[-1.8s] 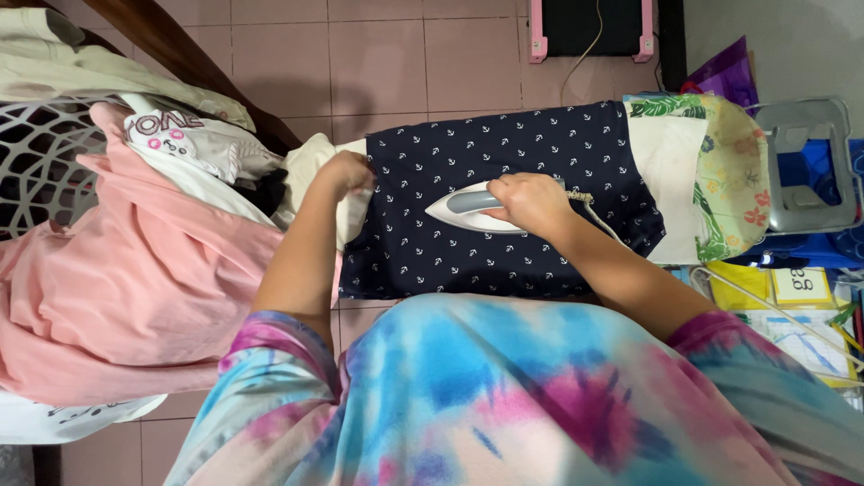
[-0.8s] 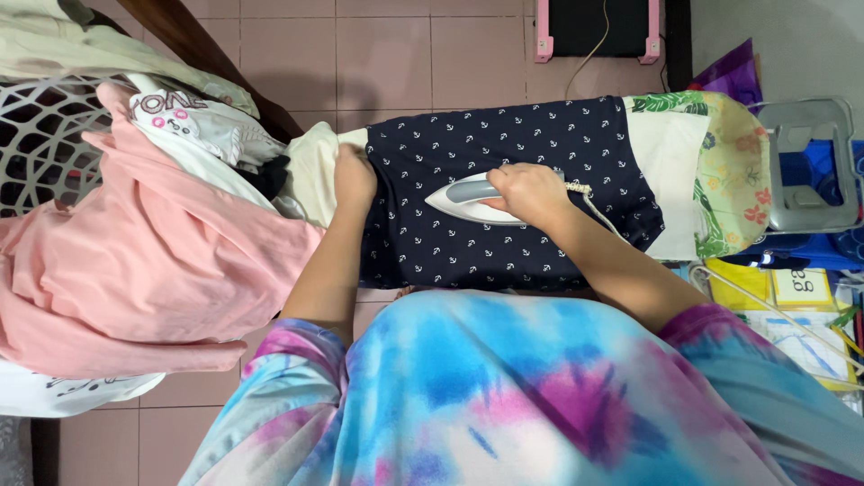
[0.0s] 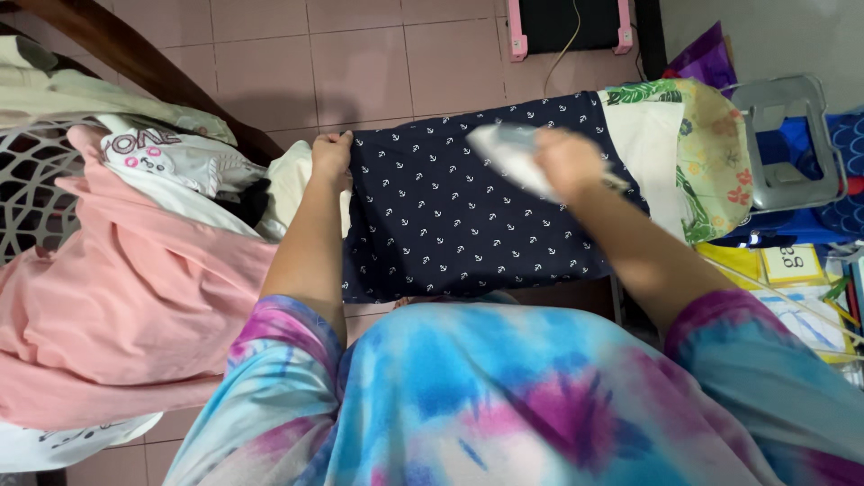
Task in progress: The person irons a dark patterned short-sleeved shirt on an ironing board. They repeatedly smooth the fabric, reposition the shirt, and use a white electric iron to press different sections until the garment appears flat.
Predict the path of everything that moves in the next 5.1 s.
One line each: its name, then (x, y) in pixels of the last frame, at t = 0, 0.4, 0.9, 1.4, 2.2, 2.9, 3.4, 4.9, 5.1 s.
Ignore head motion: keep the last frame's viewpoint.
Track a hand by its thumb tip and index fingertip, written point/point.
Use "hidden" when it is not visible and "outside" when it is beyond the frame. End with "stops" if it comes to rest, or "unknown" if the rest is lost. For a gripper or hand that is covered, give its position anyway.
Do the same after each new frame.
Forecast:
white and gray electric iron: (529, 159) (583, 151) (494, 219) (439, 205) (418, 218) (593, 147) (554, 218) (688, 147) (688, 147)
left hand: (351, 130)/(344, 137) (373, 132)/(368, 154) (357, 122)/(360, 128) (357, 209)/(349, 208) (329, 226)/(328, 229) (435, 237)/(411, 200) (432, 235)/(408, 198) (327, 255)/(330, 260) (336, 296)/(331, 305)
right hand: (541, 157)/(541, 143) (583, 138)/(605, 127) (497, 233)/(497, 214) (426, 207)/(443, 193) (407, 224)/(414, 203) (592, 138)/(616, 127) (551, 226)/(555, 205) (633, 208)/(647, 204) (638, 253)/(647, 254)

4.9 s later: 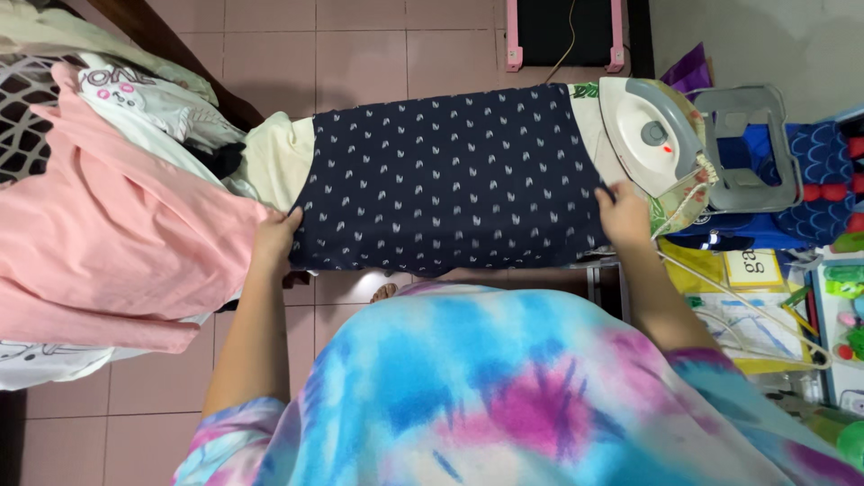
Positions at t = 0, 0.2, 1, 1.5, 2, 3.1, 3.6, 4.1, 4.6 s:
white and gray electric iron: (652, 134) (652, 134) (645, 129) (470, 237) (551, 159) (411, 198) (378, 159) (401, 194) (488, 144)
left hand: (299, 210)/(302, 219) (306, 255)/(301, 265) (323, 235)/(320, 238) (344, 221)/(342, 218) (416, 234)/(398, 195) (330, 204)/(331, 207) (327, 205)/(329, 210) (301, 164)/(317, 191) (323, 134)/(323, 143)
right hand: (598, 191)/(612, 189) (601, 236)/(610, 238) (647, 126)/(682, 107) (458, 242)/(472, 218) (544, 146)/(576, 142) (394, 209)/(416, 186) (353, 161)/(376, 140) (384, 203)/(403, 180) (480, 137)/(501, 124)

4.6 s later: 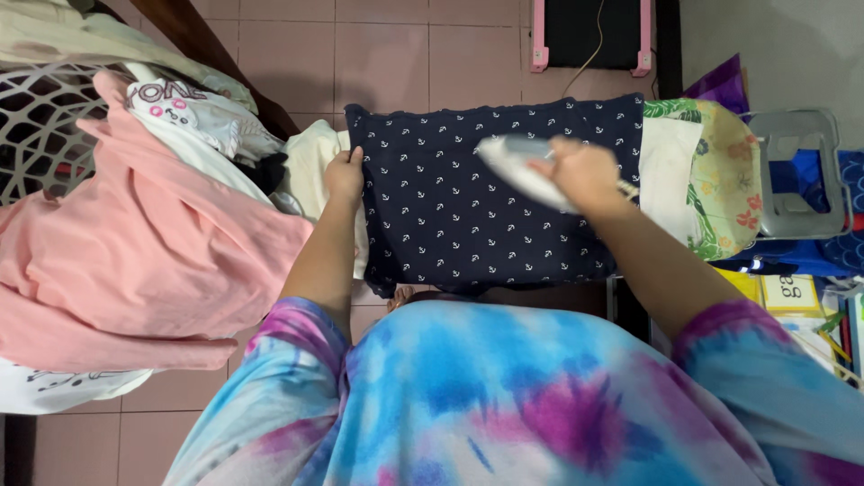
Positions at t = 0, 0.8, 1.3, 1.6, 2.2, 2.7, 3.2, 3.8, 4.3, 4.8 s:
white and gray electric iron: (537, 170) (465, 178) (627, 155) (598, 188) (625, 157) (597, 183) (420, 183) (398, 143) (485, 236) (598, 147)
left hand: (359, 149)/(357, 157) (350, 152)/(355, 159) (349, 153)/(345, 157) (453, 203)/(436, 174) (472, 225)/(439, 186) (427, 219)/(406, 189) (357, 203)/(357, 210) (354, 203)/(356, 212) (352, 194)/(329, 194) (459, 221)/(426, 183)
right hand: (530, 164)/(552, 150) (445, 177)/(476, 165) (612, 136)/(645, 138) (592, 180)/(620, 172) (624, 141)/(658, 140) (593, 185)/(614, 167) (408, 193)/(427, 168) (379, 136)/(408, 123) (475, 250)/(492, 227) (586, 121)/(618, 124)

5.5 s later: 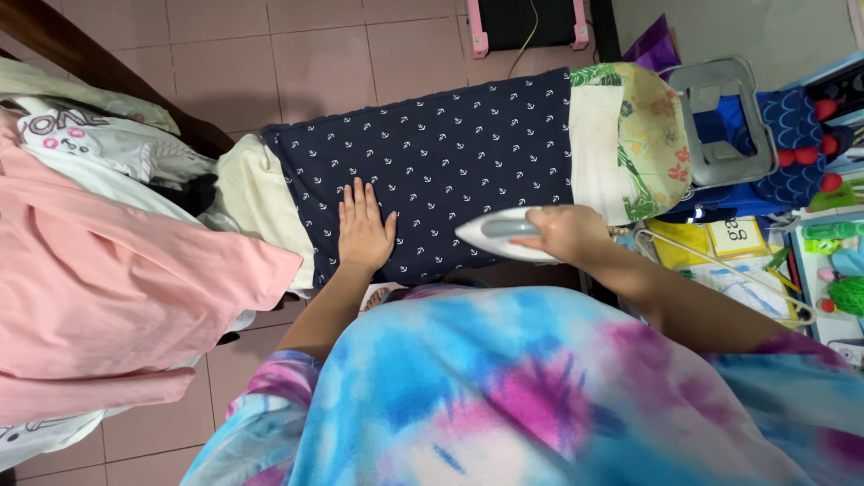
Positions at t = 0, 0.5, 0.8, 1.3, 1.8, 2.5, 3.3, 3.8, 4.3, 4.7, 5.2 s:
white and gray electric iron: (521, 234) (563, 108) (501, 158) (344, 162) (444, 148) (649, 162) stops
navy anchor-patterned shirt: (432, 175) (432, 175) (432, 175) (430, 185) (431, 184) (450, 190) (447, 219) (428, 175) outside (418, 123) (391, 87)
left hand: (393, 213)/(365, 184) (392, 216)/(364, 185) (348, 211)/(312, 192) (304, 209)/(304, 213) (299, 210)/(301, 217) (334, 188)/(329, 183) (450, 192)/(453, 166) (366, 4)/outside (338, 11)/outside (377, 123)/(373, 107) (252, 66)/(250, 46)
right hand: (514, 239)/(536, 220) (556, 85)/(590, 86) (509, 167)/(528, 145) (343, 177)/(364, 153) (440, 152)/(461, 132) (543, 137)/(591, 108) (419, 133)/(406, 137) (446, 160)/(456, 162) outside (477, 127)/(483, 108) (513, 94)/(520, 72)

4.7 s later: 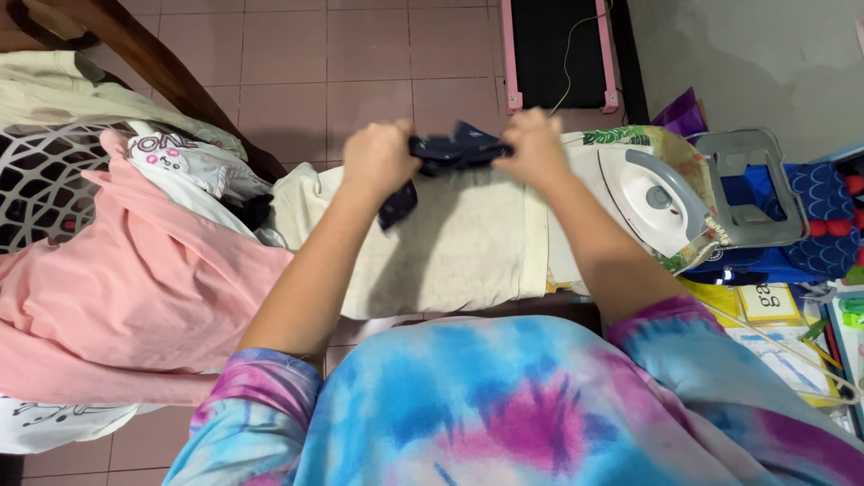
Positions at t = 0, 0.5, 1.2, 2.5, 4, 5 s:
white and gray electric iron: (652, 200) (652, 200) (652, 200) (652, 200) (545, 214) (442, 249)
navy anchor-patterned shirt: (445, 155) (423, 124) (469, 114) (447, 214) stops
left hand: (410, 153)/(407, 139) (306, 100)/(306, 84) (296, 148)/(294, 126) (314, 292)/(316, 277) (408, 283)/(409, 252) (325, 277)/(327, 265)
right hand: (497, 162)/(504, 146) (532, 136)/(539, 117) (616, 121)/(624, 90) (610, 224)/(596, 224) (530, 224)/(541, 200) (435, 241)/(454, 218)

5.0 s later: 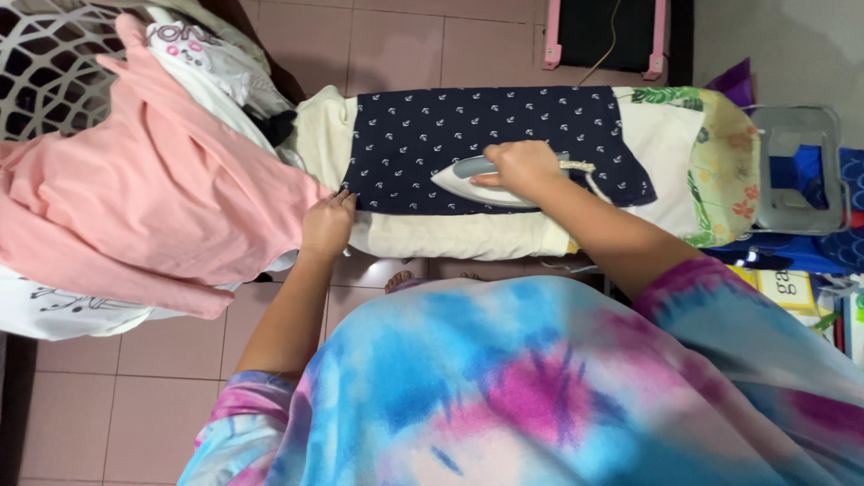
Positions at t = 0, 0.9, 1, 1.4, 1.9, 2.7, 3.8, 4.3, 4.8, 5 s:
white and gray electric iron: (497, 178) (424, 196) (447, 202) (549, 181) (594, 178) (486, 185) (686, 165) (689, 171) stops
navy anchor-patterned shirt: (489, 150) (489, 150) (489, 150) (489, 150) (489, 150) (489, 150) (498, 150) (476, 154) (482, 118) (483, 140)
left hand: (349, 209)/(352, 197) (322, 182)/(324, 156) (350, 177)/(349, 146) (432, 203)/(422, 170) (430, 204)/(420, 171) (347, 207)/(352, 197) (341, 210)/(347, 213) (363, 138)/(350, 146) (322, 107)/(321, 124) (321, 132)/(315, 148)
right hand: (471, 184)/(495, 163) (400, 217)/(417, 191) (423, 219)/(441, 193) (526, 181)/(548, 163) (578, 184)/(597, 165) (459, 191)/(480, 170) (686, 135)/(726, 140) (599, 133)/(611, 128) (635, 92)/(641, 85) (640, 126)/(641, 120)

